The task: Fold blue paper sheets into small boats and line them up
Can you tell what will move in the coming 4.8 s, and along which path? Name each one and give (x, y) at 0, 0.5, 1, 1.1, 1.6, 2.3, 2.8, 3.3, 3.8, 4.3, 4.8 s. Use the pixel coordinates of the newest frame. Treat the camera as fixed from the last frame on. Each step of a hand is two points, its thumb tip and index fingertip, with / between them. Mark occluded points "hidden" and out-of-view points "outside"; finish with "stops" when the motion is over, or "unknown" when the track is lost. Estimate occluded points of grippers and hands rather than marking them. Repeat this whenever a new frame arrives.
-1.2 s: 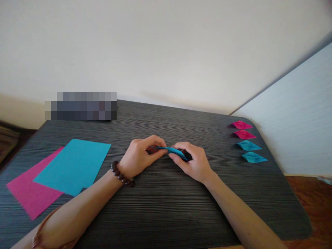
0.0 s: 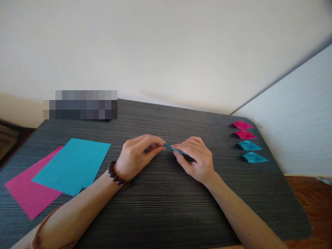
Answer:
folded blue paper piece: (175, 150) (175, 151) (176, 152) (175, 151) (179, 152) (178, 149) (177, 148) (177, 150) (177, 150) (175, 147) (171, 138)
left hand: (163, 147)/(163, 146) (164, 150)/(166, 149) (165, 148)/(165, 146) (165, 148)/(163, 143) (164, 149)/(165, 149) (160, 153)/(168, 152) (162, 142)/(165, 142) (166, 148)/(165, 156) (166, 151)/(164, 155) (164, 149)/(163, 153) (159, 140)/(158, 147)
right hand: (177, 153)/(171, 150) (176, 154)/(169, 151) (174, 153)/(170, 150) (174, 153)/(170, 151) (175, 153)/(173, 150) (174, 154)/(174, 142) (174, 153)/(175, 142) (173, 154)/(174, 144) (174, 155)/(173, 144) (174, 154)/(175, 140) (191, 137)/(177, 142)

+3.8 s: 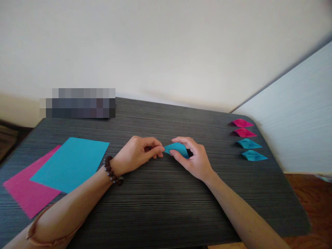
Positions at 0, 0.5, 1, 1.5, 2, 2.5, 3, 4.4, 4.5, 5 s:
folded blue paper piece: (176, 149) (174, 146) (170, 137) (168, 134) (169, 137) (167, 135) (168, 133) (166, 146) stops
left hand: (165, 150)/(163, 153) (163, 148)/(162, 152) (158, 138)/(157, 146) (157, 136)/(157, 144) (159, 139)/(158, 145) (156, 137)/(156, 143) (158, 137)/(160, 132) (167, 151)/(169, 136) (166, 150)/(168, 136) (168, 152)/(170, 138)
right hand: (173, 153)/(172, 142) (173, 152)/(174, 138) (191, 135)/(176, 141) (182, 141)/(180, 145) (179, 143)/(181, 144) (183, 141)/(180, 143) (183, 139)/(181, 144) (171, 155)/(168, 144) (172, 153)/(170, 142) (173, 151)/(177, 159)

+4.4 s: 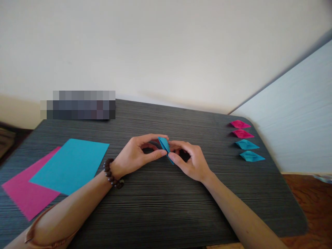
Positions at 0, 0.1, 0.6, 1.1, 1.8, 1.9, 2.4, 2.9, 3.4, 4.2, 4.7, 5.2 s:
folded blue paper piece: (165, 147) (166, 147) (167, 147) (166, 151) (164, 153) (163, 152) (162, 153) (164, 154) (164, 148) stops
left hand: (166, 152)/(168, 138) (165, 152)/(167, 137) (167, 153)/(169, 139) (163, 149)/(167, 138) (160, 150)/(166, 141) (160, 150)/(166, 142) (161, 150)/(164, 142) (162, 151)/(166, 143) (163, 142)/(165, 136) (162, 143)/(167, 139) (163, 144)/(167, 140) (164, 149)/(166, 137)
right hand: (170, 156)/(167, 145) (171, 154)/(169, 143) (172, 152)/(176, 160) (173, 151)/(176, 157) (171, 154)/(175, 161) (171, 153)/(174, 159) (170, 154)/(169, 150) (171, 153)/(170, 147) (176, 150)/(169, 147) (177, 152)/(168, 148) (177, 152)/(167, 149) (173, 154)/(171, 142)

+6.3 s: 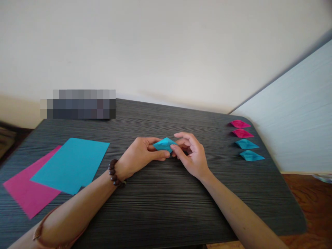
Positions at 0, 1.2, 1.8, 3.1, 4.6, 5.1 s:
folded blue paper piece: (165, 145) (165, 150) (166, 150) (169, 152) (168, 148) (168, 151)
left hand: (170, 154)/(170, 148) (171, 154)/(173, 151) (170, 153)/(170, 155) (171, 153)/(167, 161) (169, 151)/(170, 149) (168, 146)/(169, 147)
right hand: (174, 149)/(176, 136) (172, 148)/(169, 147) (171, 149)/(171, 149) (171, 149)/(176, 140) (175, 144)/(177, 137) (171, 148)/(171, 147)

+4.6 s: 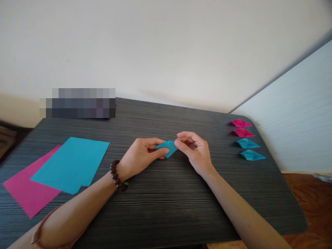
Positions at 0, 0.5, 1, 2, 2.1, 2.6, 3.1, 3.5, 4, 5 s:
left hand: (170, 150)/(170, 148) (168, 146)/(170, 146) (168, 148)/(169, 147) (169, 147)/(169, 145) (171, 153)/(170, 147) (171, 156)/(170, 156) (168, 145)/(170, 150) (169, 144)/(170, 143) (165, 142)/(167, 140) (163, 154)/(169, 151)
right hand: (176, 144)/(177, 136) (172, 148)/(172, 147) (173, 147)/(172, 147) (178, 141)/(176, 143) (178, 142)/(174, 144) (177, 145)/(173, 147) (174, 145)/(174, 148) (176, 144)/(176, 148) (175, 145)/(175, 151) (175, 150)/(172, 144)

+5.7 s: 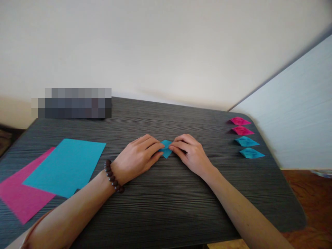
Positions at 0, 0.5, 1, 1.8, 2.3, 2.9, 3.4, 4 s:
left hand: (161, 154)/(165, 149) (161, 148)/(162, 146) (163, 147)/(162, 145) (163, 148)/(165, 146) (163, 148)/(165, 146) (163, 148)/(165, 147) (161, 148)/(166, 145) (159, 147)/(165, 142)
right hand: (172, 148)/(169, 147) (172, 145)/(175, 148) (172, 145)/(173, 147) (173, 145)/(173, 142) (170, 147)/(173, 141) (170, 148)/(172, 141) (180, 148)/(175, 140) (170, 156)/(166, 143)

